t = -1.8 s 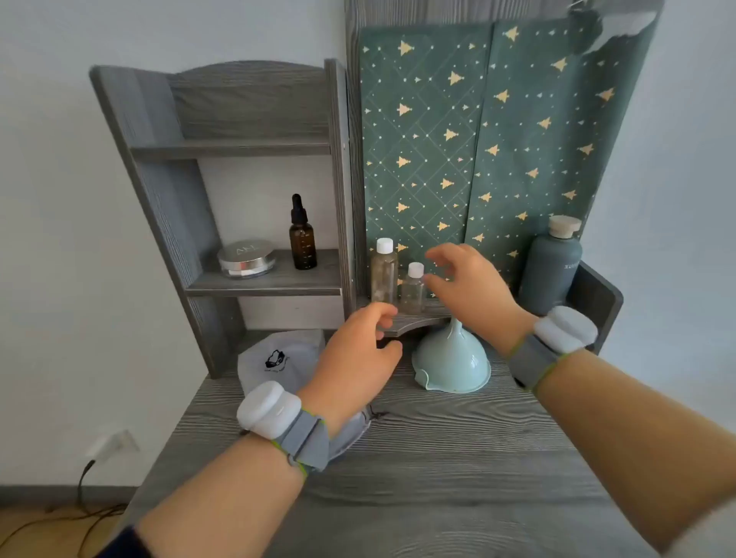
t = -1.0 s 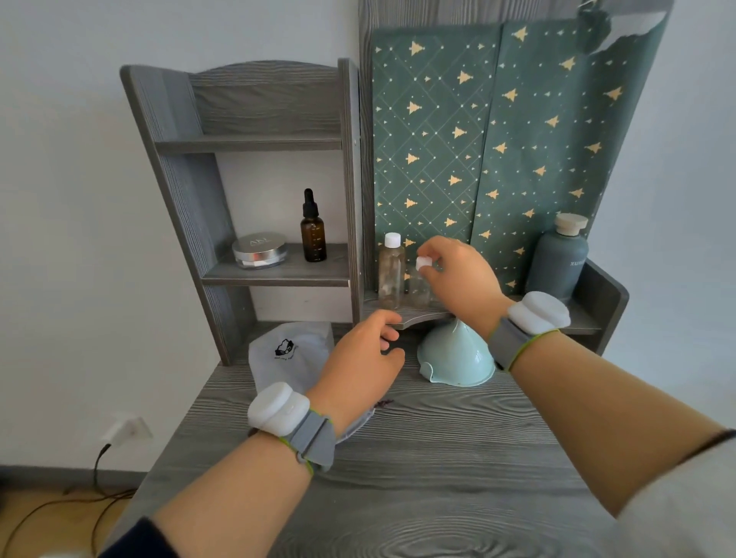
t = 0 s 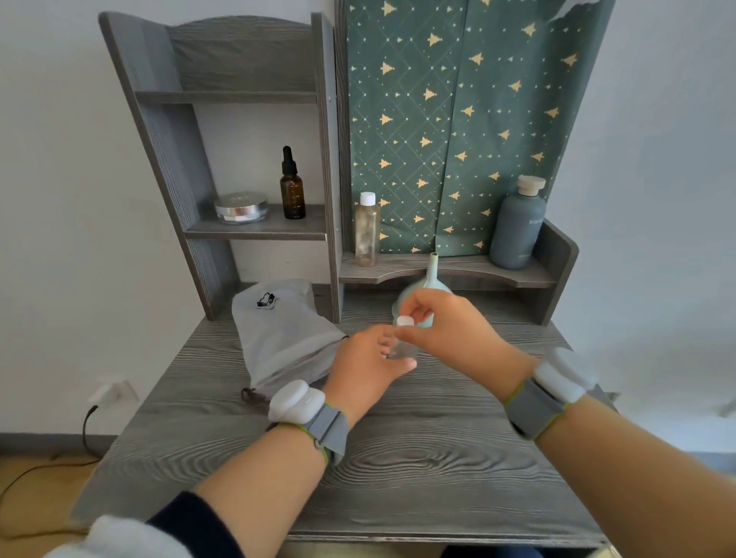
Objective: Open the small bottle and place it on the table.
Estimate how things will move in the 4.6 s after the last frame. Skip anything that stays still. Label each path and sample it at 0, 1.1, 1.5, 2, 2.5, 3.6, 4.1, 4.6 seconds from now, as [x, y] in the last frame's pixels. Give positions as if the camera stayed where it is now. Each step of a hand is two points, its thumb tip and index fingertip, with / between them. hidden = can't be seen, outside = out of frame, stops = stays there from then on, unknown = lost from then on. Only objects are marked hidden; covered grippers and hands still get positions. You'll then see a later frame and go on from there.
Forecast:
small white screw cap: [405, 322] [401, 330] [402, 331] [401, 329] [402, 329] [402, 328] [396, 297] [390, 260]
left hand: [414, 359]/[402, 331] [412, 362]/[411, 343] [412, 364]/[407, 346] stops
right hand: [397, 328]/[402, 320] [390, 326]/[402, 321] [399, 328]/[391, 313] [399, 330]/[393, 318] [394, 330]/[392, 317] [391, 333]/[403, 320] [396, 295]/[392, 294] [391, 254]/[394, 254]

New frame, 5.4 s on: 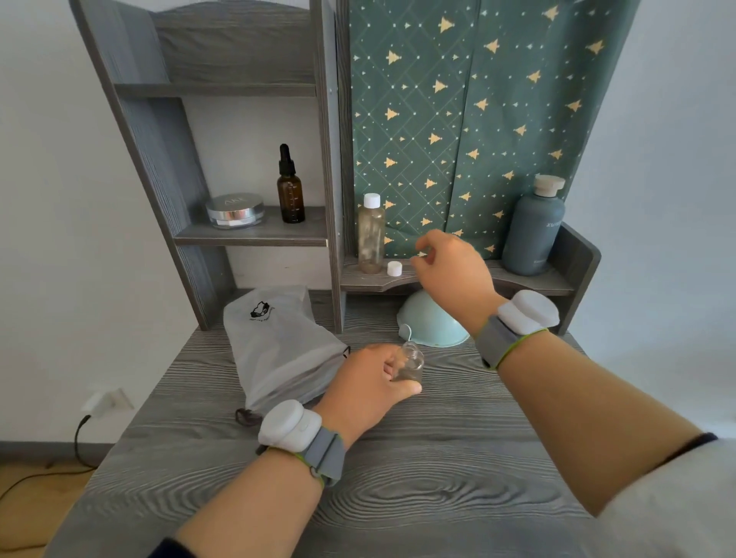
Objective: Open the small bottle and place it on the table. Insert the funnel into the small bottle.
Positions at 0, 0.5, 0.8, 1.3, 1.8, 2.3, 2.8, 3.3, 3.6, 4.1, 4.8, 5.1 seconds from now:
small clear plastic bottle: [411, 364] [410, 362] [410, 362] [409, 365] [409, 363] [410, 364] [410, 364] [409, 360] [399, 338] stops
mint green funnel: [432, 318] [432, 318] [438, 317] [447, 329] [442, 301] [463, 269] [420, 287] [421, 295] [416, 275] [404, 265] stops
left hand: [422, 383]/[410, 365] [421, 382]/[408, 368] [421, 381]/[407, 365] [421, 383]/[413, 360] [419, 382]/[414, 355] [419, 381]/[407, 353] [419, 383]/[409, 366] [415, 376]/[405, 363] [408, 353]/[405, 340] [402, 345]/[397, 326] [396, 353]/[395, 329] [404, 349]/[375, 309]
right hand: [419, 255]/[420, 245] [433, 272]/[442, 257] [438, 271]/[445, 272] [446, 269]/[463, 279] [482, 272]/[478, 276] [432, 311]/[425, 302] [409, 333]/[412, 319] [411, 341]/[410, 328] [404, 320]/[408, 313] [399, 314]/[401, 304] [455, 304]/[438, 283] [513, 257]/[507, 235]

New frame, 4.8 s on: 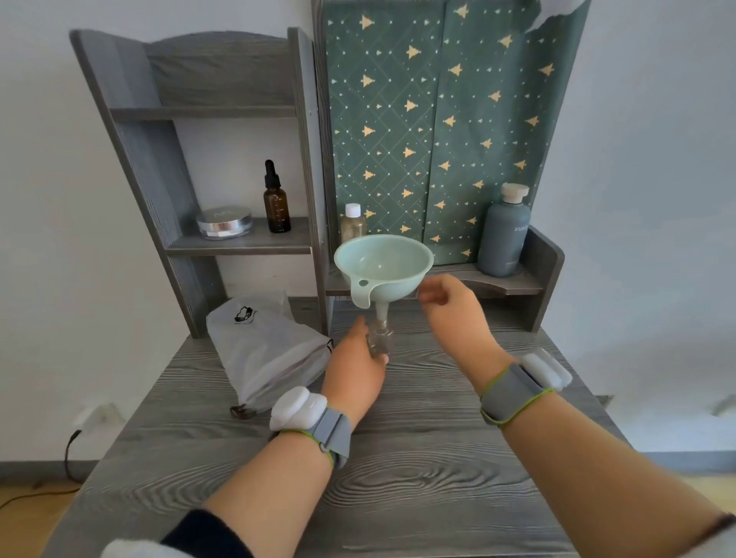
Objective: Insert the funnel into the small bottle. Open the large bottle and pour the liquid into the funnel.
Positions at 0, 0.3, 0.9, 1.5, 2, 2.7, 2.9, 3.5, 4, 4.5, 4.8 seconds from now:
large blue-grey bottle: [504, 238] [504, 238] [497, 238] [497, 242] [491, 258] [451, 339] [450, 342] [449, 343] [455, 344] stops
wide cream bottle cap: [514, 192] [514, 192] [512, 192] [510, 194] [509, 209] [458, 292] stops
left hand: [380, 353]/[379, 331] [387, 349]/[360, 312] [381, 337]/[378, 315] [383, 336]/[376, 312] [382, 337]/[376, 314] [380, 340]/[378, 317] [383, 341]/[378, 313] [383, 345]/[366, 320] [454, 360]/[434, 332] [482, 340]/[451, 314] [481, 347]/[452, 320]
right hand: [434, 305]/[417, 285] [485, 259]/[479, 239] [506, 210]/[518, 178] [491, 229]/[509, 190] [480, 246]/[505, 198] [435, 332]/[453, 278] [434, 337]/[453, 281] [432, 338]/[455, 279] [445, 291]/[470, 273] [441, 297]/[465, 287] [440, 301]/[460, 292]

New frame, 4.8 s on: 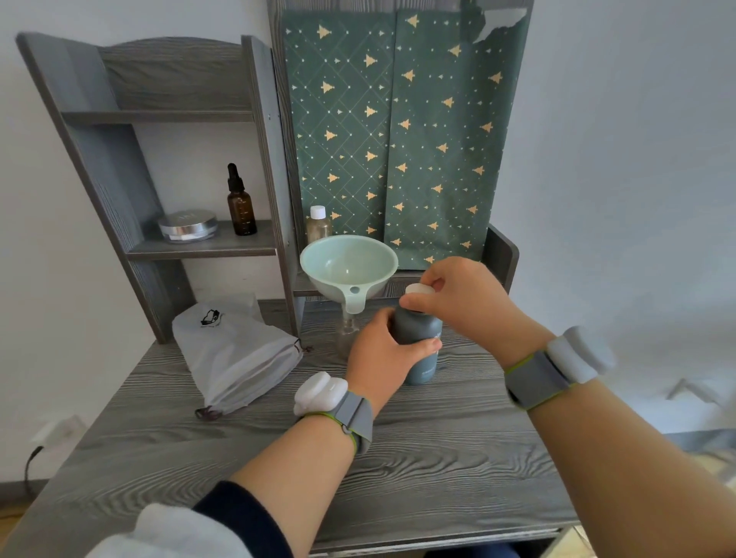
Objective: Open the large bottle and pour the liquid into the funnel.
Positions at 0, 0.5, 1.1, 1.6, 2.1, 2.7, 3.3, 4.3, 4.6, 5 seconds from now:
left hand: [441, 339]/[414, 315] [439, 345]/[413, 318] [451, 344]/[424, 318] stops
right hand: [401, 296]/[421, 288] [405, 300]/[415, 288] [415, 306]/[412, 292] [401, 300]/[454, 302] [427, 297]/[425, 293] [419, 307]/[422, 294] [422, 314]/[410, 287] [421, 305]/[411, 290] [408, 303]/[442, 294] [422, 301]/[410, 287]

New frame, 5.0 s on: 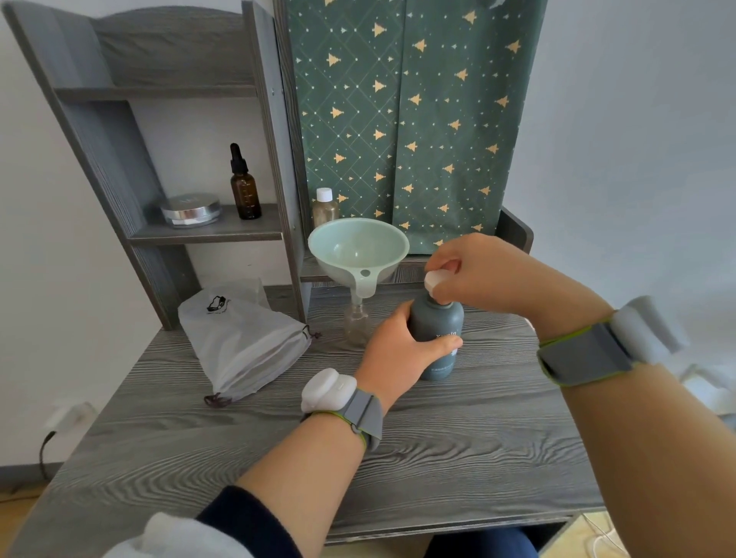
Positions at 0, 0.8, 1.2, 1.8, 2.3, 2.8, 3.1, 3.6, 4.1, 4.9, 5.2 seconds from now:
large blue-grey bottle: [437, 337] [437, 335] [437, 335] [436, 335] [435, 336] [434, 335] [435, 335] [447, 261] [434, 214] [414, 204] [412, 200]
wide cream bottle cap: [439, 282] [475, 249] [477, 253] [475, 256] stops
left hand: [460, 338]/[438, 306] [459, 342]/[436, 305] [461, 342]/[436, 306] [450, 358]/[426, 305] [353, 311]/[330, 291] [369, 291]/[367, 281] [368, 286]/[369, 281] [370, 285]/[369, 282] stops
right hand: [435, 286]/[422, 271] [474, 241]/[480, 239] [477, 248]/[484, 247] [444, 257]/[443, 260] [411, 340]/[435, 292] [412, 339]/[436, 293] [410, 338]/[434, 296] [418, 267]/[442, 222] [410, 232]/[421, 176] [408, 226]/[402, 174] [414, 217]/[401, 169]

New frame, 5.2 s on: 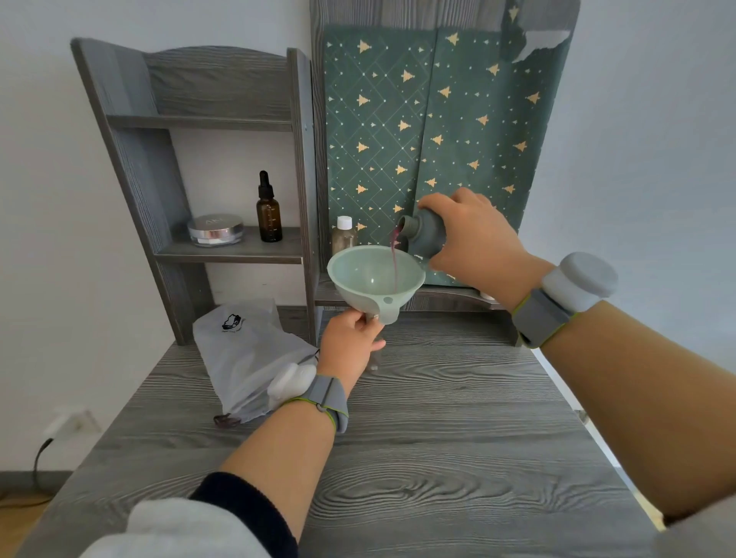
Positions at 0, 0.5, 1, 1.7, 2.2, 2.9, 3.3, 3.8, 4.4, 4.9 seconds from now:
large blue-grey bottle: [431, 235] [429, 232] [426, 231] [428, 229] [427, 228] [426, 228] [428, 229] [451, 236] [469, 331] [474, 352]
right hand: [432, 251]/[422, 204] [430, 246]/[421, 202] [431, 243]/[418, 199] [435, 242]/[421, 198] [435, 243]/[422, 199] [434, 242]/[420, 198] [434, 241]/[421, 197] [436, 260]/[445, 206] [449, 327]/[475, 293] [455, 347]/[481, 313]

